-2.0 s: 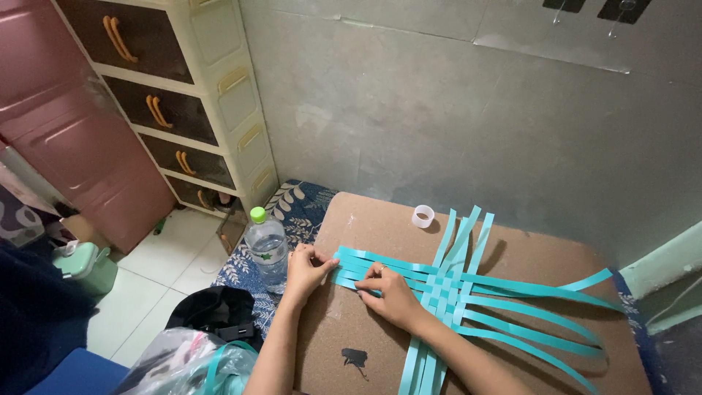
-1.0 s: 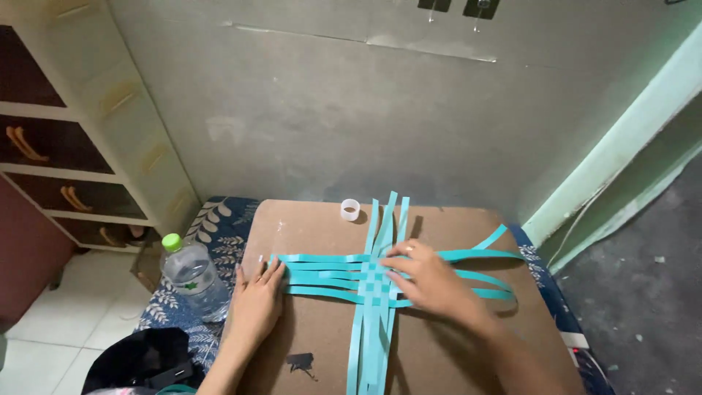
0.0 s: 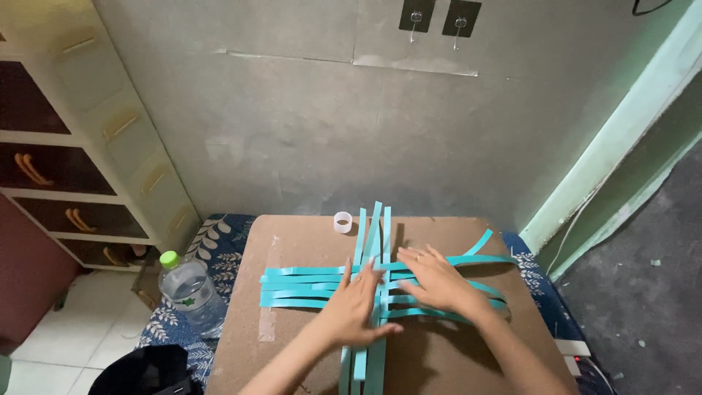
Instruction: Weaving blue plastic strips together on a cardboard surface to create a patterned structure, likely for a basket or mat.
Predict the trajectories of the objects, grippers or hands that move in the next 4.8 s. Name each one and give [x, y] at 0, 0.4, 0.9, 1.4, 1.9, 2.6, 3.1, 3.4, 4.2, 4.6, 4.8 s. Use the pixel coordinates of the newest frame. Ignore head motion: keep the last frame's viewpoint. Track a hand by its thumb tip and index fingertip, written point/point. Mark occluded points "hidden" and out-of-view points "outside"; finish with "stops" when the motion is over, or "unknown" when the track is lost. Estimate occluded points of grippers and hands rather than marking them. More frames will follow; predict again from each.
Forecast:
small clear tape roll: [342, 222] [342, 222] [342, 222] [342, 222] [342, 222] [213, 239] [165, 265] stops
light blue plastic strip: [358, 255] [355, 288] [353, 296] [347, 300] [340, 285] [326, 294] [326, 294] [329, 294] [298, 297] stops
left hand: [402, 333]/[385, 270] [407, 329]/[402, 255] [401, 331]/[394, 259] [387, 329]/[387, 262] [358, 313]/[343, 271] [304, 356]/[285, 327] [296, 357]/[284, 330] [331, 359]/[329, 327] [324, 358]/[313, 322] [349, 348]/[354, 328] [347, 354]/[350, 329]
right hand: [401, 289]/[395, 255] [414, 308]/[400, 261] [415, 291]/[410, 266] [417, 290]/[410, 268] [366, 233]/[356, 232] [225, 242]/[220, 240] [231, 233]/[224, 238] [337, 250]/[339, 253] [328, 256]/[316, 249] [358, 267]/[343, 255] [356, 261]/[333, 247]

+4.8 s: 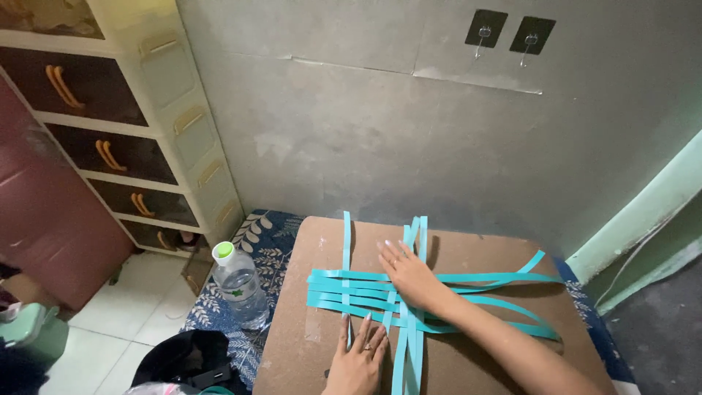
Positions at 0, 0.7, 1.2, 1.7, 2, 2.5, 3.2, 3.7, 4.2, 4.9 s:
light blue plastic strip: [391, 302] [359, 301] [361, 302] [359, 303] [360, 302] [356, 301] [362, 296] [367, 311] stops
light blue plastic strip: [404, 309] [404, 309] [404, 309] [404, 309] [404, 309] [404, 309] [404, 309] [398, 303] [370, 303] [371, 299]
left hand: [388, 364]/[390, 339] [365, 353]/[363, 324] [379, 364]/[368, 328] [362, 361]/[364, 331] [363, 359]/[366, 335] [361, 352]/[363, 323] [360, 351]/[369, 316] [400, 362]/[401, 341] [380, 354]/[373, 338] [395, 352]/[380, 332]
right hand: [402, 271]/[380, 256] [374, 274]/[355, 268] [373, 277]/[343, 267] [375, 270]/[350, 269] [371, 269]/[356, 267] [368, 272]/[349, 271] [385, 259]/[360, 259] [413, 275]/[398, 269] [387, 278]/[367, 260] [396, 281]/[372, 265]

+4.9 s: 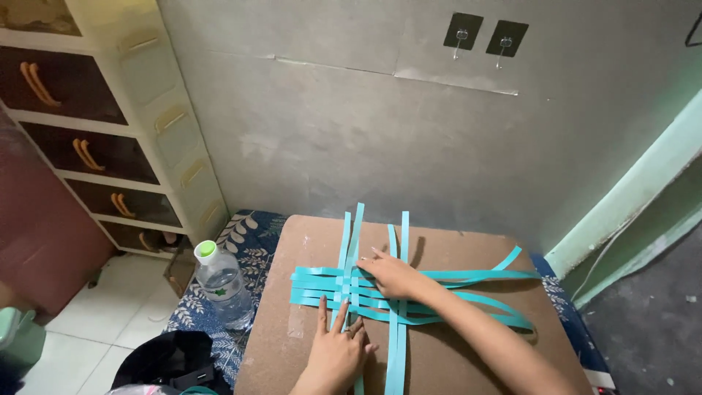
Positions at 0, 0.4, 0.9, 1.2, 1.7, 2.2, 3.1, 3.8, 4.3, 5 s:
light blue plastic strip: [338, 296] [338, 296] [337, 302] [336, 305] stops
light blue plastic strip: [354, 296] [354, 301] [354, 303] [353, 307] stops
light blue plastic strip: [394, 307] [394, 307] [394, 307] [394, 307] [394, 307] [397, 319] [365, 301] [359, 320] [356, 308] [359, 307]
left hand: [378, 348]/[363, 329] [333, 318]/[341, 295] [339, 328]/[341, 283] [338, 325]/[342, 284] [341, 329]/[347, 287] [343, 309]/[360, 279] [379, 348]/[373, 324] [344, 331]/[343, 288] [336, 329]/[338, 280] [335, 316]/[337, 284]
right hand: [379, 278]/[356, 263] [373, 274]/[360, 268] [356, 325]/[352, 274] [351, 324]/[347, 273] [348, 326]/[348, 276] [400, 271]/[384, 262] [382, 275]/[359, 262] [368, 310]/[359, 279] [361, 334]/[352, 281] [367, 322]/[359, 296]

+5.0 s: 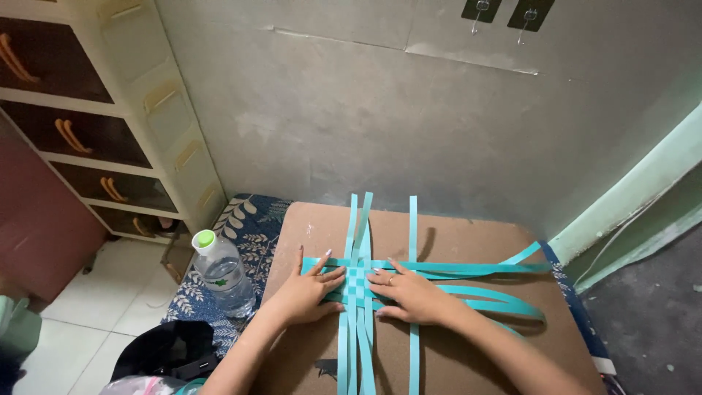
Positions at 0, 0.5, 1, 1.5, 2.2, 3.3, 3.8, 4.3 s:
light blue plastic strip: [415, 327] [415, 327] [423, 318] [393, 305] [388, 292] [392, 313] [384, 312] [383, 317]
left hand: [344, 309]/[345, 276] [347, 300]/[349, 276] [436, 383]/[434, 351] [418, 372]/[397, 346] [415, 364]/[389, 334] [349, 308]/[348, 274] [354, 312]/[348, 275] [351, 305]/[348, 278]
right hand: [377, 314]/[368, 288] [382, 302]/[366, 285] [426, 272]/[402, 259] [405, 269]/[372, 253] [405, 269]/[379, 254] [375, 312]/[369, 295] [379, 298]/[370, 288] [374, 301]/[367, 293]

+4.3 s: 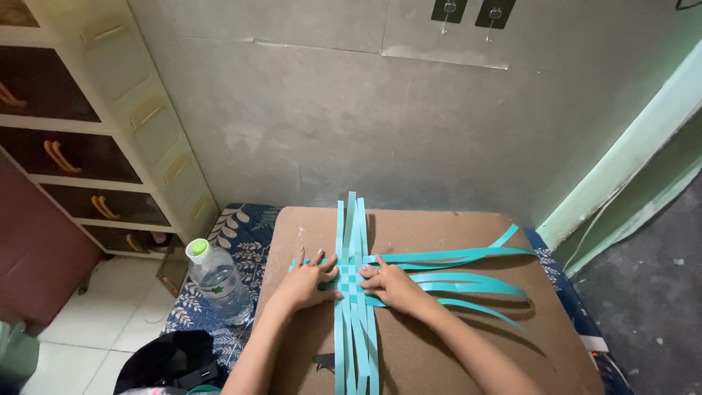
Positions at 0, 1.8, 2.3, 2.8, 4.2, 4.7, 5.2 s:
light blue plastic strip: [338, 296] hidden hidden hidden [353, 300] stops
light blue plastic strip: hidden outside outside outside [442, 307] [474, 315] [483, 327]
right hand: [365, 292]/[358, 285] outside outside outside [433, 336]/[432, 312] [597, 391]/[552, 364] outside

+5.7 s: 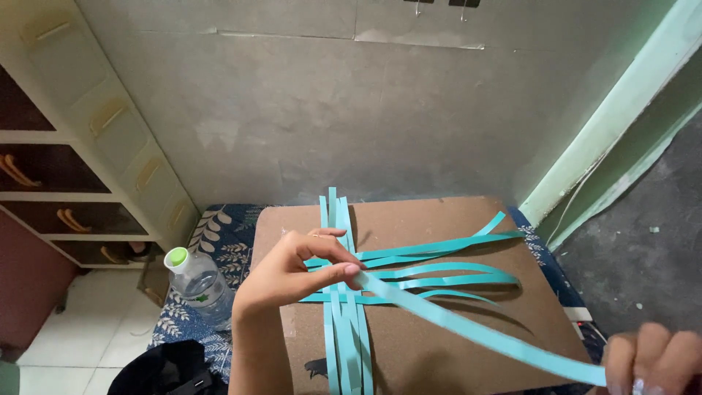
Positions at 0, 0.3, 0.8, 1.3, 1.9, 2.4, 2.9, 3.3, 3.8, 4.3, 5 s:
light blue plastic strip: [494, 340] [443, 349] [401, 356] [425, 369] [425, 365] [417, 352] [417, 355] [408, 347] [404, 342] [395, 337] [393, 331]
left hand: [357, 267]/[355, 280] [365, 243]/[369, 245] [390, 267]/[385, 259] [387, 276]/[381, 272] [404, 289]/[400, 291] [406, 292]/[401, 288] [404, 295]/[401, 289] [410, 270]/[390, 281] [383, 264]/[383, 269] [380, 259]/[376, 263] [358, 260]/[378, 267]
right hand: [678, 391]/outside [575, 319]/[550, 312] [401, 353]/[397, 351] [427, 370]/[422, 368] [421, 358]/[415, 357] [409, 340]/[403, 350] [405, 334]/[400, 338] [401, 323]/[396, 323] [390, 310]/[387, 315] [389, 307]/[381, 315] [390, 300]/[384, 303]

